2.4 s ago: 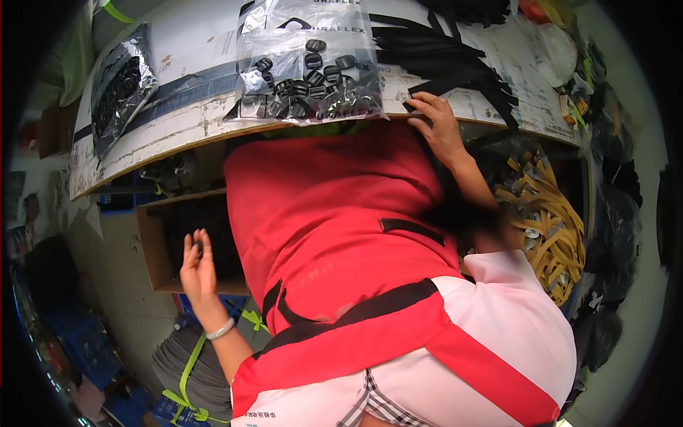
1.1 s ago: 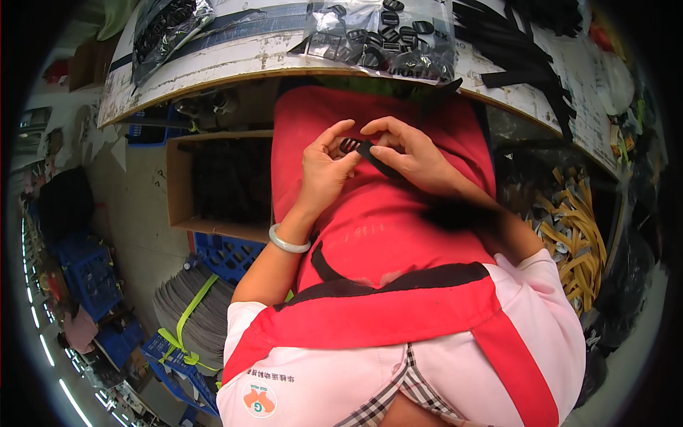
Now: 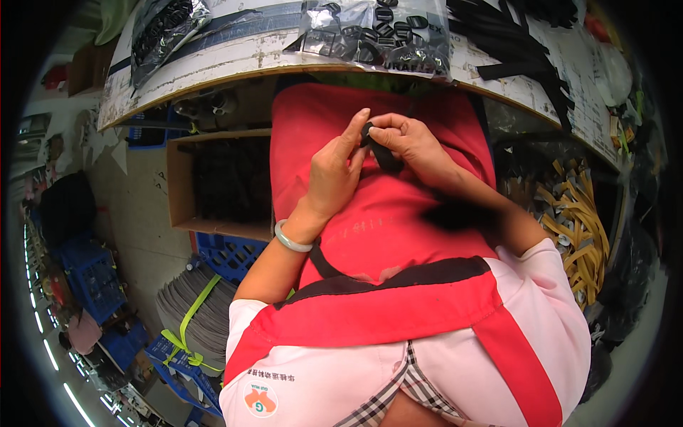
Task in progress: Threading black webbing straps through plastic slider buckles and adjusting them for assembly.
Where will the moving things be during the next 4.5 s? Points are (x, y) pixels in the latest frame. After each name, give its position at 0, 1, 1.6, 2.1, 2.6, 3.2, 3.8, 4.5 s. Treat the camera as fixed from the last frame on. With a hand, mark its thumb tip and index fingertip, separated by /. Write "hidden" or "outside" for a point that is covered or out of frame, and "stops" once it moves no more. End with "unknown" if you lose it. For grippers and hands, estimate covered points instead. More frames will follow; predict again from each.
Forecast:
black webbing strap: (386, 160) (405, 106) (219, 175) hidden hidden hidden hidden hidden
black plastic slider buckle: (366, 132) (370, 144) (197, 162) hidden hidden hidden hidden hidden
clear Duraflex bag with buckles: (376, 32) (376, 32) (376, 32) (387, 5) (384, 2) (381, 17) stops
handful of black plastic buckles: hidden hidden hidden hidden hidden (365, 3) (381, 68) (381, 153)
left hand: (361, 149)/(359, 110) (357, 141)/(362, 133) (208, 170)/(198, 150) (326, 18)/(323, 13) (400, 25)/outside outside (376, 38)/(394, 54) (405, 128)/(405, 143)
right hand: (372, 129)/(366, 129) (380, 132)/(375, 138) (363, 147)/(365, 154) (374, 142)/(373, 148) (366, 146)/(364, 151) (369, 141)/(369, 147) (411, 85)/(410, 72) (422, 135)/(414, 126)

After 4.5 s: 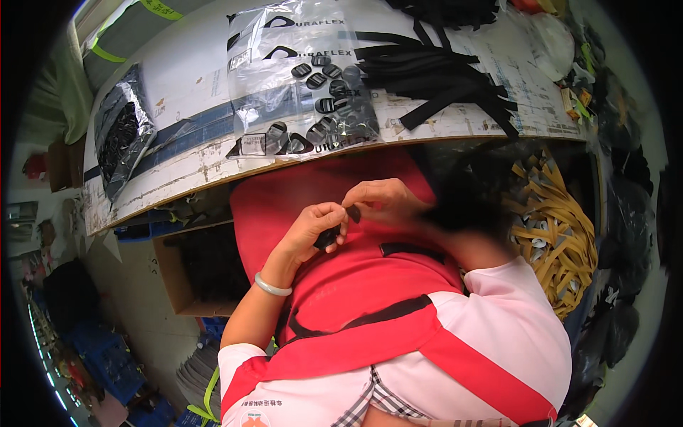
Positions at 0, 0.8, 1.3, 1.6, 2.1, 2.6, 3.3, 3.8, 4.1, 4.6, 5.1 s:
handful of black plastic buckles: (327, 237) (330, 230) (313, 210) (308, 212) (310, 217) (313, 233) (305, 230) (306, 244) (306, 252) (307, 263) (311, 244)
black webbing strap: (437, 105) (437, 112) (366, 224) (367, 221) (363, 220) (361, 225) (332, 224) (249, 245) hidden hidden hidden
black plastic slider buckle: (353, 213) (344, 201) (335, 186) (329, 187) (329, 189) (328, 194) (325, 204) (208, 275) hidden hidden hidden
black plastic slider buckle: hidden hidden hidden hidden hidden hidden hidden hidden hidden (315, 230) (320, 213)
left hand: (342, 208)/(347, 220) (337, 200)/(346, 207) (331, 197)/(336, 190) (329, 201)/(330, 191) (327, 201)/(325, 190) (322, 206)/(329, 199) (319, 210)/(322, 200) (203, 282)/(200, 270) (239, 277)/(228, 251) (315, 240)/(319, 228) (310, 216)/(320, 218)
right hand: (359, 209)/(348, 205) (420, 113)/(418, 105) (348, 199)/(348, 205) (348, 193)/(348, 202) (348, 186)/(343, 193) (340, 195)/(335, 196) (334, 208)/(343, 218) (314, 201)/(316, 208) (295, 244)/(298, 246) (325, 227)/(326, 226) (434, 131)/(424, 124)

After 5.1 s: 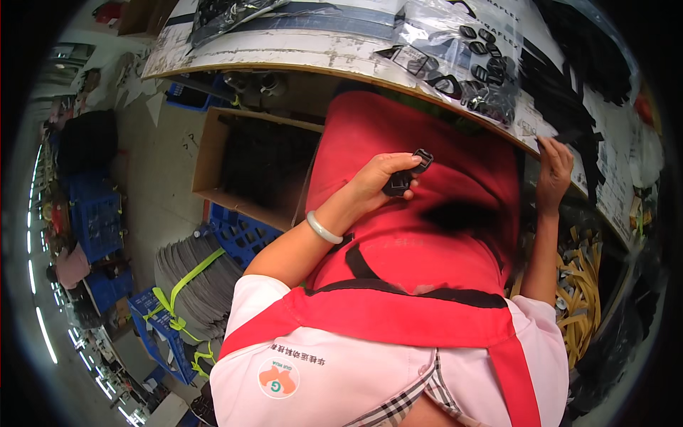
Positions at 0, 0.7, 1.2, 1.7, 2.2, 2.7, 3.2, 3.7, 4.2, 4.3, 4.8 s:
handful of black plastic buckles: (398, 184) (392, 167) (395, 170) (386, 185) (390, 181) (391, 184) (251, 175) (355, 180) (402, 184) (400, 177) (402, 185)
black webbing strap: (561, 140) (446, 191) (448, 187) (427, 184) (421, 180) (416, 177) (338, 127) hidden hidden hidden hidden
black plastic slider buckle: (423, 159) (420, 148) (424, 149) (415, 156) (412, 154) (414, 160) (261, 143) hidden hidden hidden hidden
black plastic slider buckle: hidden hidden hidden hidden hidden hidden (410, 184) (421, 187) (419, 173) hidden hidden
left hand: (413, 157)/(419, 164) (417, 163)/(421, 150) (417, 161)/(420, 148) (406, 160)/(415, 160) (406, 154)/(412, 152) (409, 160)/(413, 158) (258, 144)/(260, 133) (349, 149)/(368, 155) (409, 140)/(428, 161) (406, 139)/(424, 159) (419, 155)/(424, 166)
right hand: (544, 150)/(542, 139) (435, 153)/(428, 163) (440, 147)/(430, 155) (431, 158)/(418, 156) (432, 166)/(426, 159) (428, 154)/(424, 156) (429, 157)/(426, 157) (407, 201)/(415, 196) (420, 175)/(412, 171) (427, 167)/(414, 163) (423, 175)/(420, 165)

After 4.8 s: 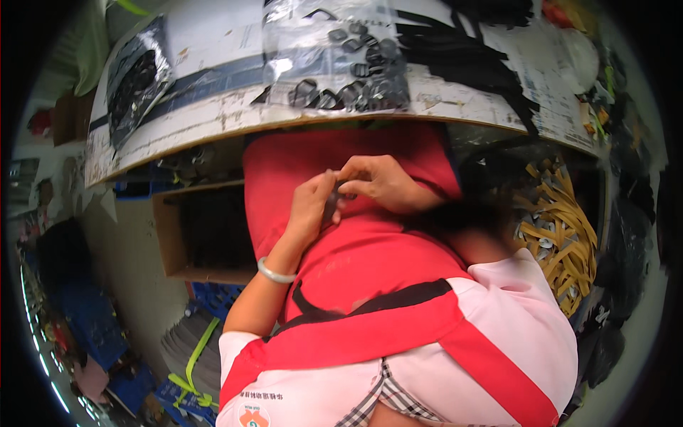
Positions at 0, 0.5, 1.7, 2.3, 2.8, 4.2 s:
handful of black plastic buckles: (330, 208) (326, 211) (319, 184) (320, 192) (321, 199) (290, 229)
black webbing strap: hidden (464, 76) (376, 194) (375, 195) (344, 176) hidden
black plastic slider buckle: (335, 181) (345, 193) (341, 157) (338, 157) (335, 163) hidden
left hand: (334, 175)/(346, 182) (343, 192)/(345, 193) (343, 174)/(345, 161) (334, 173)/(334, 160) (326, 168)/(335, 165) (271, 200)/(287, 180)
right hand: (343, 192)/(339, 184) (432, 89)/(434, 82) (358, 165)/(359, 174) (355, 156)/(351, 160) (347, 177)/(342, 167) (286, 213)/(288, 212)

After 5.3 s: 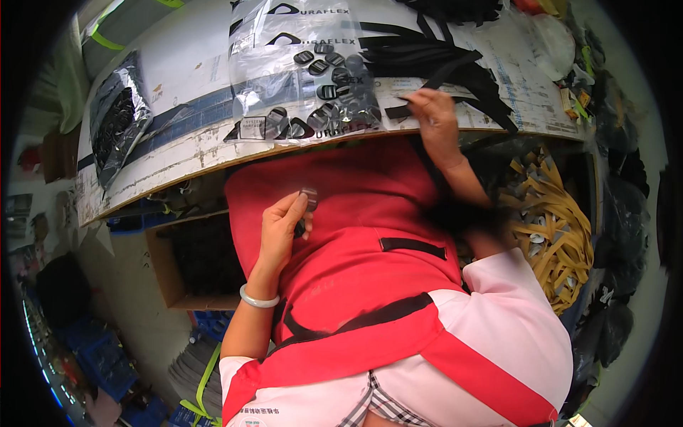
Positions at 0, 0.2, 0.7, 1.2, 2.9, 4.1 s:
handful of black plastic buckles: (300, 227) (302, 229) (288, 218) hidden (177, 313) (277, 232)
black webbing strap: (443, 75) (417, 143) (348, 221) (342, 211) (222, 255) hidden
black plastic slider buckle: (308, 199) (312, 191) (308, 187) (311, 189) (173, 295) hidden
black webbing strap: hidden hidden (424, 109) (424, 109) (424, 109) (326, 238)
left hand: (303, 197)/(314, 196) (306, 196)/(315, 193) (307, 198)/(308, 185) (314, 206)/(313, 195) (163, 289)/(166, 280) (293, 216)/(290, 210)
right hand: (412, 107)/(407, 97) (403, 130)/(399, 118) (327, 195)/(328, 206) (325, 184)/(319, 190) (362, 141)/(362, 134) (302, 216)/(307, 225)

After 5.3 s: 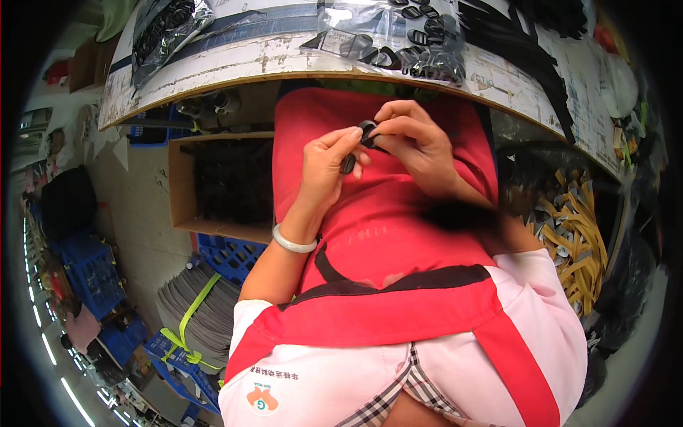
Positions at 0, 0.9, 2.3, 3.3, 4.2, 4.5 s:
black webbing strap: (374, 141) (321, 150) hidden hidden hidden hidden
black plastic slider buckle: (367, 130) (258, 195) hidden hidden hidden hidden
black plastic slider buckle: hidden hidden (342, 137) (349, 115) (354, 118) (351, 124)
left hand: (355, 132)/(366, 132) (247, 190)/(254, 189) (348, 138)/(353, 144) (354, 128)/(357, 115) (346, 129)/(351, 116) (343, 125)/(349, 117)
right hand: (382, 134)/(381, 132) (420, 87)/(418, 94) (363, 138)/(356, 130) (376, 119)/(369, 130) (364, 112)/(356, 120) (367, 136)/(360, 125)

